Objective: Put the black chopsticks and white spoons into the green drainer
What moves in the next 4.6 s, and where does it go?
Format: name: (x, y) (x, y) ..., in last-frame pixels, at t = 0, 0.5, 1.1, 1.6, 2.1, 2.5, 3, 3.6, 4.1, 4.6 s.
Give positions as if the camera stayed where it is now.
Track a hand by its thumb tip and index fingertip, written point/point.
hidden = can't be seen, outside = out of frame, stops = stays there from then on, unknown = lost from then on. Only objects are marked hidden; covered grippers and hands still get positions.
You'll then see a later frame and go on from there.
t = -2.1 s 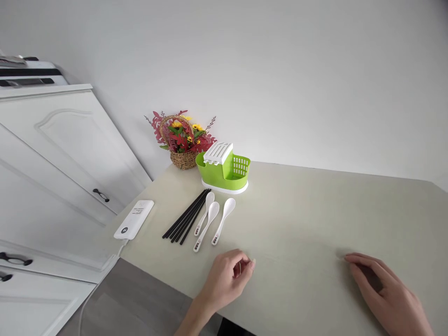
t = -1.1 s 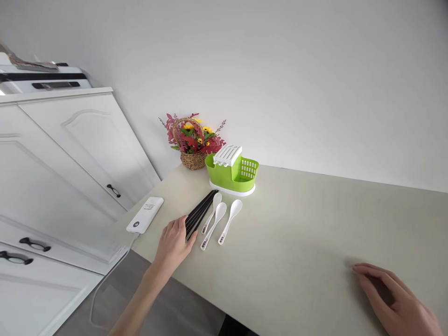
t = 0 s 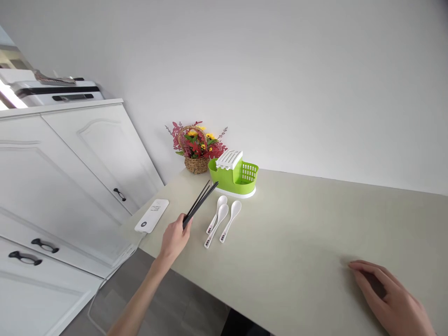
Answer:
bunch of white spoons: (223, 218) (223, 218) (223, 218) (223, 218) (223, 218) (225, 214) (223, 211) (262, 216) (329, 251) (327, 253)
pair of black chopsticks: (197, 204) (271, 233) (275, 233) (274, 238) (264, 241) stops
pair of black chopsticks: (199, 205) (275, 235) (278, 235) (279, 239) (272, 243) stops
pair of black chopsticks: (201, 206) (280, 239) (279, 236) (284, 241) (279, 251) stops
left hand: (193, 219)/(191, 225) (267, 249)/(256, 258) (266, 256)/(264, 250) (272, 257)/(266, 250) (238, 233)/(226, 218) (228, 223)/(216, 216) (221, 220)/(218, 220) (257, 228)/(256, 226) (323, 265)/(318, 265) (321, 269)/(319, 265)

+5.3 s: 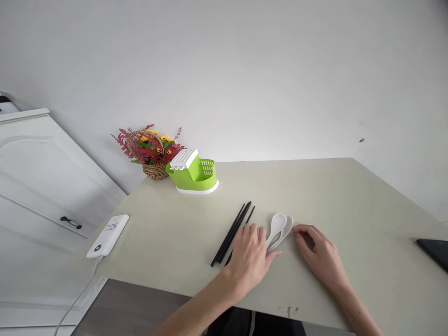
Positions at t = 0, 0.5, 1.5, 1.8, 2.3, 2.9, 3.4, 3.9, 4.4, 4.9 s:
green drainer with white rack: (193, 174) (194, 174) (252, 175) (271, 178) (278, 185) stops
pair of black chopsticks: (228, 234) (228, 234) (228, 234) (228, 234) (228, 234) (228, 234) (228, 234) (228, 234) (227, 233) (219, 225)
left hand: (277, 250)/(265, 239) (188, 161)/(184, 155) (259, 161)/(246, 152) (283, 165)/(267, 152) (236, 202)/(235, 198) (220, 244)/(217, 245) (219, 245)/(217, 245) (219, 245)/(217, 245) (215, 241)/(213, 241) (203, 234)/(200, 234)
right hand: (299, 235)/(293, 233) (310, 237)/(305, 234) (309, 235)/(308, 231) (309, 234)/(307, 230) (307, 234)/(307, 230) (305, 235)/(307, 232) stops

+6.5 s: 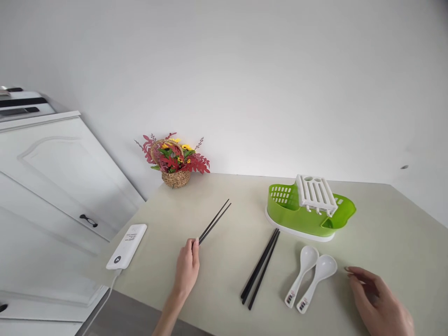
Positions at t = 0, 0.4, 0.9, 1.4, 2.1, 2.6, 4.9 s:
pair of black chopsticks: (212, 224) (233, 237) (233, 254) (239, 265) (241, 272) (312, 154) (297, 185)
left hand: (198, 244)/(201, 250) (209, 266)/(219, 271) (229, 278)/(231, 286) (237, 282)/(238, 286) (238, 283)/(238, 282) (231, 272)/(234, 277) (247, 287)/(239, 287)
right hand: (353, 279)/(351, 273) (257, 264)/(255, 247) (211, 255)/(224, 276) (220, 261)/(232, 283) (250, 260)/(254, 271) (329, 136)/(330, 150) (383, 290)/(387, 281)

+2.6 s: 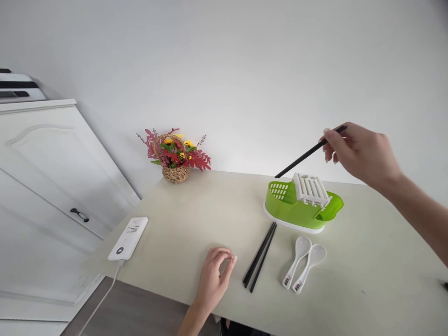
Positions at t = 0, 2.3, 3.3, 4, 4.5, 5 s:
pair of black chopsticks: (311, 151) (294, 180) stops
pair of black chopsticks: (259, 254) (259, 254) (258, 251) (257, 245) (256, 234) (247, 227)
left hand: (234, 258)/(236, 263) (249, 272)/(241, 272) (245, 265)/(242, 267) (244, 254)/(243, 253) (231, 250)/(236, 257) (239, 244)/(240, 250)
right hand: (326, 135)/(327, 148) (364, 264)/(367, 259) (347, 280)/(351, 278) (346, 280)/(349, 278) (346, 281)/(349, 278) (337, 281)/(337, 276)

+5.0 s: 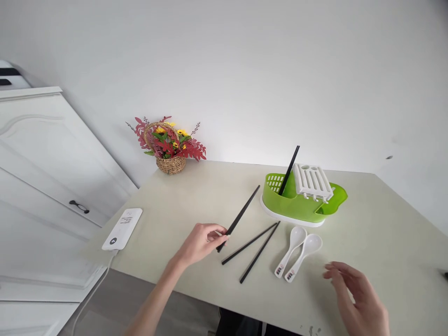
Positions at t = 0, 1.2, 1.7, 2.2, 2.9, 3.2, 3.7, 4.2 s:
pair of black chopsticks: (239, 218) (230, 222) (229, 250) (254, 200) (289, 154) (286, 165) stops
left hand: (228, 236)/(229, 241) (228, 239)/(229, 237) (235, 222)/(236, 226) (253, 160)/(250, 170) (295, 130)/(291, 139) (292, 146)/(290, 154) (286, 151)/(283, 156) (257, 201)/(254, 206)
right hand: (328, 271)/(329, 266) (227, 227)/(230, 237) (228, 244)/(242, 260) (258, 269)/(265, 287) (335, 270)/(332, 279) (331, 268)/(330, 280) (330, 267)/(329, 278) (332, 266)/(329, 275)

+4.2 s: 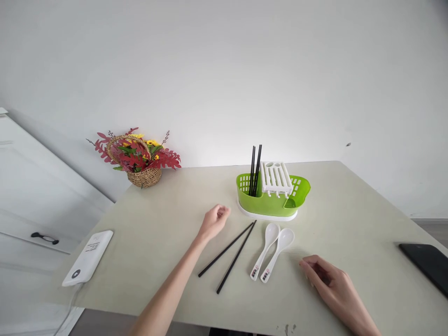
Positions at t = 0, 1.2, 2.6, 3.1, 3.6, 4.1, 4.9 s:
pair of black chopsticks: (232, 253) (226, 229) (234, 259) (239, 263) (205, 199) (240, 165) (248, 171)
left hand: (230, 208)/(229, 213) (225, 235)/(226, 236) (241, 264)/(243, 265) (235, 252)/(240, 257) (199, 194)/(202, 196) (248, 161)/(242, 163) (225, 171)/(227, 175)

